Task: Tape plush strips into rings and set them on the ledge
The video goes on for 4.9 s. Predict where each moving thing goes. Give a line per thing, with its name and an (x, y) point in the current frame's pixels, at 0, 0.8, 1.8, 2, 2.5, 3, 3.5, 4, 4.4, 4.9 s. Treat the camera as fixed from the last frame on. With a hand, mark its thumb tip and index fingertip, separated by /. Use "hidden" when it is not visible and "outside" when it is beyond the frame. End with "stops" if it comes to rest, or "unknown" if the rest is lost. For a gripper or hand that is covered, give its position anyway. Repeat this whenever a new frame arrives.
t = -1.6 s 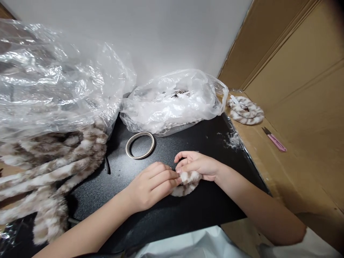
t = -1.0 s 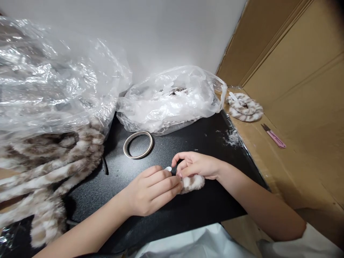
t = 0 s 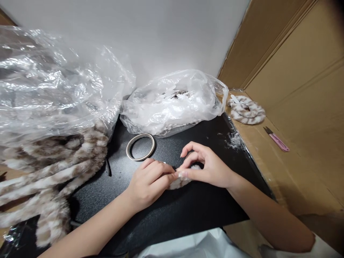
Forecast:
brown and white plush ring: (178, 180) (183, 188) (185, 176) (183, 174) (181, 173) (180, 173) (181, 174) (180, 176) stops
pink thread snips: (277, 140) (277, 140) (264, 135) (210, 147) (188, 162) (184, 164) (184, 165) stops
left hand: (171, 175)/(176, 177) (179, 173)/(179, 186) (174, 162)/(172, 160) (174, 162)/(175, 162) (173, 164)/(173, 167) (173, 167)/(173, 171) (173, 166)/(169, 169) (174, 165)/(164, 167) stops
right hand: (181, 178)/(183, 159) (185, 157)/(185, 144) (265, 127)/(262, 134) (212, 141)/(205, 148) (187, 162)/(190, 167) (187, 165)/(189, 169) (186, 166)/(189, 170) (186, 167)/(189, 168) (181, 166)/(184, 170) (182, 167)/(185, 171)

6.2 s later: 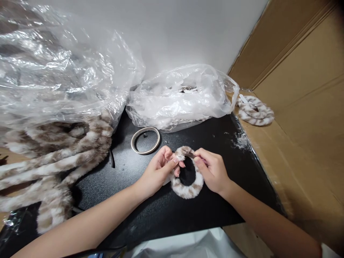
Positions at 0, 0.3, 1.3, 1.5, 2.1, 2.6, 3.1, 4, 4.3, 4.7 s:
brown and white plush ring: (187, 173) (187, 173) (186, 184) (189, 174) (179, 181) (173, 180) (172, 179) (174, 181) (173, 183) (187, 185)
pink thread snips: (197, 157) (272, 137) (284, 149) stops
left hand: (183, 159)/(168, 160) (180, 156)/(172, 157) (176, 155)/(174, 152) (174, 157)/(176, 147) (184, 164)/(178, 159) (179, 162)/(171, 161) (180, 159)/(169, 160) (183, 163)/(172, 161) (183, 164)/(175, 164) (158, 141)/(157, 150)
right hand: (193, 156)/(193, 163) (264, 135)/(263, 136) (172, 157)/(182, 162) (187, 147)/(190, 156) (186, 164)/(180, 152) (189, 159)/(185, 163) (182, 160)/(181, 167) (181, 163)/(177, 159) (180, 163)/(183, 167) (185, 162)/(189, 173)

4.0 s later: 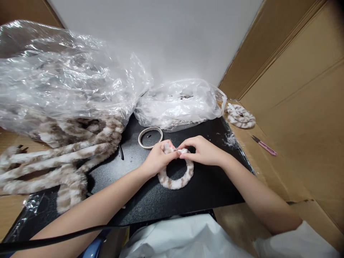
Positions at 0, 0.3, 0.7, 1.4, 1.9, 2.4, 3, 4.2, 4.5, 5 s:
brown and white plush ring: (176, 168) (175, 171) (187, 171) (180, 169) (192, 156) (239, 111) (243, 112) stops
left hand: (183, 153)/(174, 153) (183, 154)/(176, 156) (164, 135)/(162, 143) (180, 152)/(174, 161) (180, 151)/(181, 154) (158, 134)/(155, 135) (148, 135)/(148, 138) (153, 147)/(156, 143) (145, 142)/(150, 141) (144, 140)/(148, 137)
right hand: (181, 154)/(178, 152) (180, 155)/(183, 159) (185, 153)/(188, 163) (185, 171)/(188, 163) (207, 141)/(207, 148) (247, 105)/(251, 109) (227, 122)/(222, 121) (176, 157)/(178, 139) (204, 150)/(210, 136) (161, 151)/(164, 133)

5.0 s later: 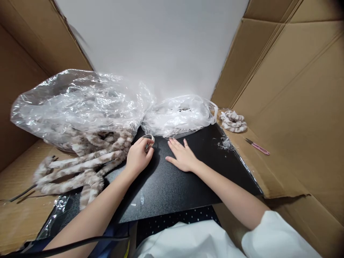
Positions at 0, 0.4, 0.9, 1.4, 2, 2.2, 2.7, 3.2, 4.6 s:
left hand: (150, 147)/(153, 145) (151, 149)/(154, 147) (153, 150)/(155, 149) (155, 151)/(156, 149) (155, 151)/(156, 150) (155, 151)/(156, 150) (156, 151)/(157, 150) (155, 151)/(157, 150) (244, 140)/(239, 132)
right hand: (164, 156)/(167, 141) (211, 146)/(215, 136) (177, 151)/(180, 138) (207, 156)/(207, 140) (198, 168)/(197, 149) (196, 171)/(193, 153) (216, 188)/(210, 164) (252, 149)/(246, 129) (247, 124)/(250, 117)

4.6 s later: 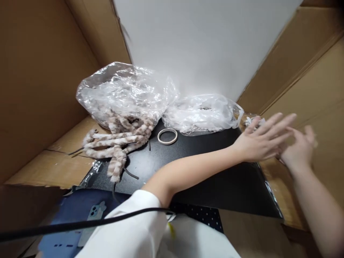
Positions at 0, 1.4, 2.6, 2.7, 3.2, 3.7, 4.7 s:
brown and white plush strip: hidden (188, 139) (201, 146) (202, 147) (215, 145) (202, 138) (195, 131)
left hand: (270, 150)/(265, 140) (192, 132)/(184, 151) (200, 152)/(203, 142) (201, 150)/(200, 151) (177, 144)/(170, 150) (173, 138)/(172, 145) (198, 153)/(196, 155)
right hand: (278, 134)/(283, 127) (193, 155)/(194, 129) (201, 144)/(205, 150) (205, 146)/(211, 152) (256, 148)/(260, 157) (227, 142)/(226, 150) (198, 137)/(197, 140)

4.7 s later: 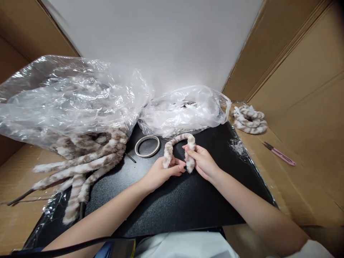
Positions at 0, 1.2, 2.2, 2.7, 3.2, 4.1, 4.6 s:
brown and white plush strip: (179, 138) (180, 150) (179, 152) (180, 153) (180, 154) (183, 155) (183, 155)
small white plastic tab: hidden (184, 105) (178, 155) (177, 160) (178, 162) (178, 160) (184, 169)
left hand: (185, 166)/(185, 166) (167, 147)/(168, 162) (176, 157)/(174, 166) (174, 159)/(174, 169) (177, 161)/(172, 170) (179, 162)/(177, 171) (179, 164)/(179, 158)
right hand: (184, 147)/(184, 148) (184, 109)/(183, 108) (179, 158)/(181, 157) (177, 164)/(179, 164) (176, 164)/(179, 163) (182, 161)/(179, 154) (180, 158)/(181, 157)

